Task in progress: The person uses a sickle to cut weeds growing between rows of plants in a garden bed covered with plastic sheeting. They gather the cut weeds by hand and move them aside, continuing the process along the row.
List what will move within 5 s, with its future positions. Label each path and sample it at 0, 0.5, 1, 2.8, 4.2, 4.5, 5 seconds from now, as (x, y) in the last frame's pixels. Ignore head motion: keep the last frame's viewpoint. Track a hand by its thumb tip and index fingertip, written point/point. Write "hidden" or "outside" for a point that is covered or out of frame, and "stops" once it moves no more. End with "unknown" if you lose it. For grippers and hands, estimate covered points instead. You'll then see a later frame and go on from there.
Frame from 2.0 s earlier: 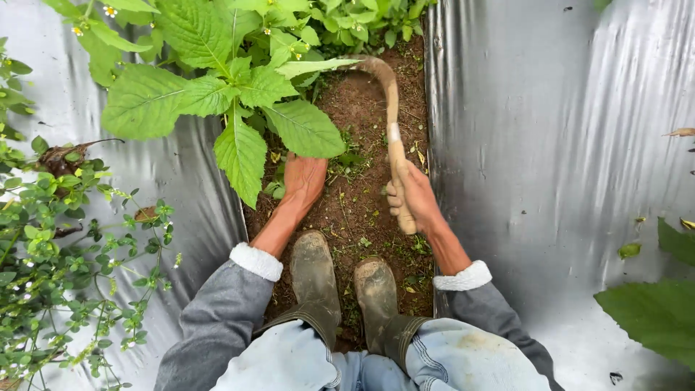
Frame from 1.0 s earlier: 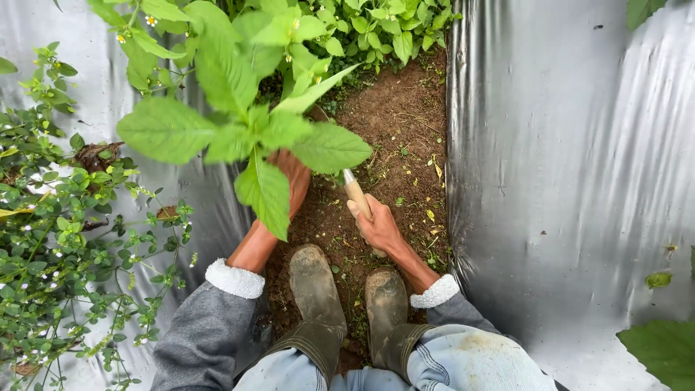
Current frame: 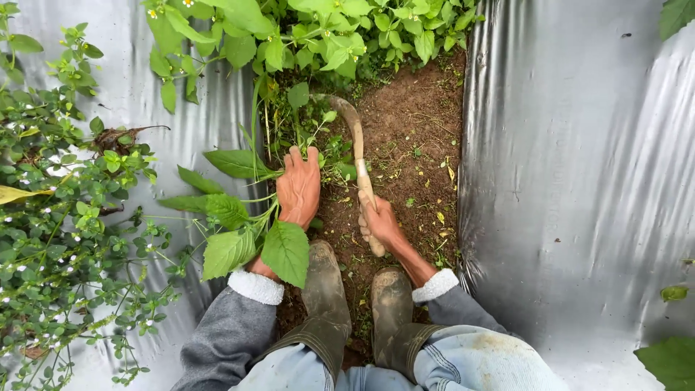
sickle with wooden handle: (361, 168) (377, 163) (354, 173) (362, 149) (390, 179) (417, 172) (421, 172)
large broad-leaved weed: (245, 217) (247, 232) (247, 250) (236, 218) (231, 216) (240, 213) (269, 205)
bunch of small cut weeds: (335, 161) (335, 161) (330, 194) (329, 160) (339, 168) (339, 168) (373, 186)
left hand: (310, 166)/(310, 165) (312, 182)/(310, 180) (304, 192)/(309, 186) (286, 147)/(291, 137) (295, 161)/(315, 133) (303, 153)/(313, 145) (350, 190)/(364, 183)
right hand: (367, 200)/(362, 211) (376, 192)/(370, 204) (364, 195)/(363, 214) (374, 182)/(373, 191) (395, 206)/(394, 221) (414, 198)/(408, 216) (417, 198)/(413, 217)

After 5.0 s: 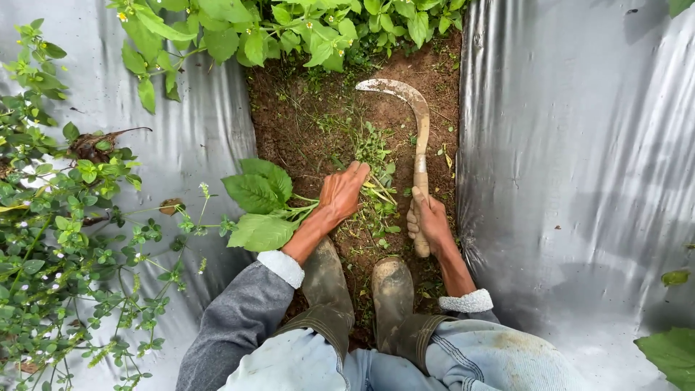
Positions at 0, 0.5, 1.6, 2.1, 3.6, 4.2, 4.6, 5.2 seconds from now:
sickle with wooden handle: (420, 163) (425, 165) (446, 157) (435, 142) (426, 123) (435, 127) (405, 131) (420, 122)
large broad-leaved weed: (266, 206) (270, 164) stops
bunch of small cut weeds: (371, 179) (360, 158) (408, 161) (407, 131) (461, 52) stops
left hand: (348, 184)/(363, 176) (335, 152)/(337, 125) (368, 182)/(392, 156) (355, 167)/(373, 128) (345, 169)/(363, 144) (379, 190)/(363, 136) (363, 191)/(368, 148) (342, 144)/(365, 124)
right hand: (417, 190)/(414, 210) (421, 190)/(417, 209) (436, 189)/(422, 197) (420, 174)/(407, 179) (424, 160)/(409, 171) (421, 165)/(405, 171) (414, 165)/(403, 177) (422, 161)/(407, 168)

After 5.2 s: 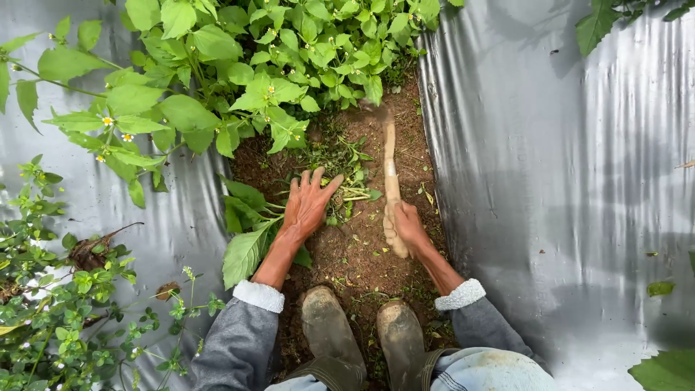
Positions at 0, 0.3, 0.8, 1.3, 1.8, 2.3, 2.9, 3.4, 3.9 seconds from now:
sickle with wooden handle: (390, 168) (388, 161) (406, 137) (386, 165) (405, 142) (401, 130) (393, 156) (408, 146) (391, 152)
left hand: (320, 200)/(337, 179) (344, 228)/(342, 186) (331, 222)/(341, 191) stops
right hand: (398, 204)/(386, 212) (395, 196)/(384, 205) (404, 173)/(394, 185) (390, 197)/(382, 209) (394, 177)/(384, 184) (392, 168)/(383, 175) (391, 187)/(380, 198) (405, 177)/(393, 191) (394, 176)/(384, 193)

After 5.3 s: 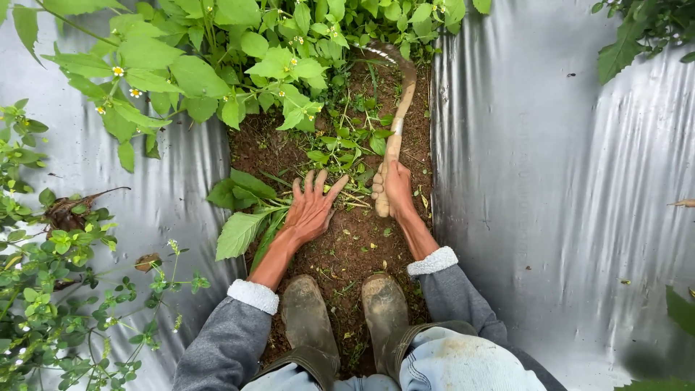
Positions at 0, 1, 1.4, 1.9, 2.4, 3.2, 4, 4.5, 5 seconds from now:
sickle with wooden handle: (397, 126) (389, 160) (394, 144) (397, 113) (391, 136) (378, 137) (386, 146) (380, 160) (416, 161)
left hand: (329, 213)/(343, 178) (330, 215)/(336, 178) (330, 214)/(336, 177) (331, 213)/(337, 176) (331, 214)/(338, 175) (331, 214)/(337, 177) (327, 216)/(336, 180) (327, 189)/(354, 164) (339, 199)/(340, 136)
right hand: (395, 162)/(381, 172) (395, 185)/(383, 201) (395, 172)/(382, 185) (392, 148)/(380, 159) (394, 172)/(381, 183) (384, 172)/(374, 186) (390, 183)/(378, 198) (387, 190)/(378, 207) (416, 193)/(401, 203)

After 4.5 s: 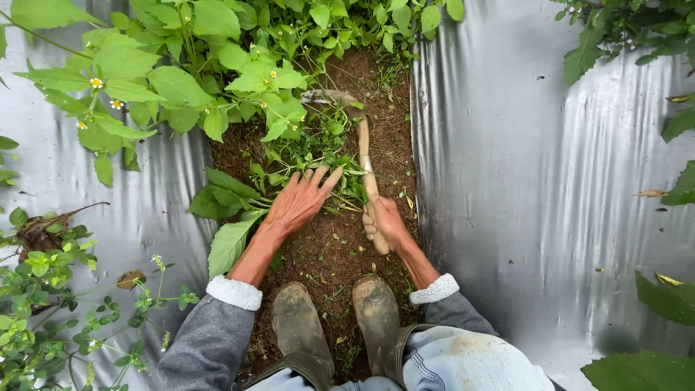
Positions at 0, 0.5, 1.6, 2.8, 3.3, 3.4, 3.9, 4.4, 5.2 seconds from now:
sickle with wooden handle: (366, 165) (400, 165) (368, 200) (349, 180) (360, 161) (364, 141) (341, 162) (346, 155) (328, 130)
bunch of small cut weeds: (318, 157) (339, 168) (324, 186) (290, 194) stops
left hand: (314, 196)/(340, 171) (327, 205)/(325, 143) (317, 215)/(318, 182) (309, 235)/(296, 198) (310, 238)/(294, 197) stops
right hand: (374, 194)/(366, 212) (402, 196)/(388, 207) (377, 224)/(366, 239) (364, 202)/(356, 218) (367, 186)/(362, 203) (365, 171)/(356, 188) (361, 181)/(355, 198) (359, 182)/(354, 195) (340, 156)/(340, 177)

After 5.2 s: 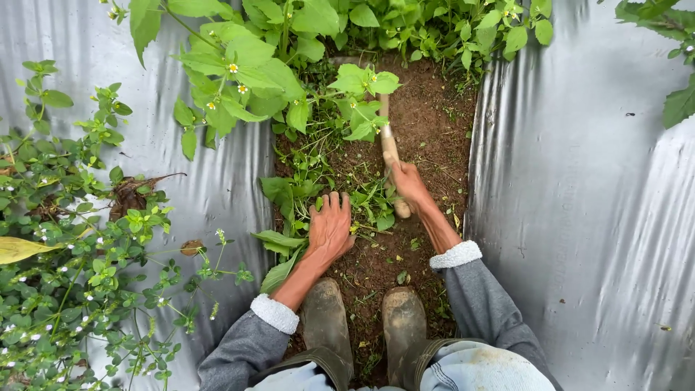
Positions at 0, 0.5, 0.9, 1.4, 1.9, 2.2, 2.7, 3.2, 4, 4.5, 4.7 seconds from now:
sickle with wooden handle: (386, 131) (385, 159) (422, 160) (389, 187) (414, 139) (388, 182) (392, 192) (406, 194) (397, 215) (404, 200) (378, 214)
bunch of small cut weeds: (339, 188) (339, 188) (339, 188) (350, 186) (348, 177) (348, 181) (348, 183) (349, 185) (348, 193) stops
left hand: (352, 238)/(343, 195) (353, 237)/(343, 194) (352, 238)/(342, 195) (353, 237)/(342, 196) (353, 237)/(343, 197) (354, 237)/(343, 196) (353, 239)/(343, 197) (353, 238)/(343, 197) (353, 240)/(342, 200) (345, 238)/(329, 199) (342, 231)/(326, 191)
right hand: (394, 159)/(389, 179) (398, 190)/(393, 205) (419, 195)/(407, 207) (402, 211)/(398, 224) (410, 175)/(401, 191) (401, 204)/(397, 222) (400, 219)/(396, 234) (412, 222)/(406, 241) (406, 237)/(410, 255) (405, 223)/(406, 244) (392, 235)/(399, 254)

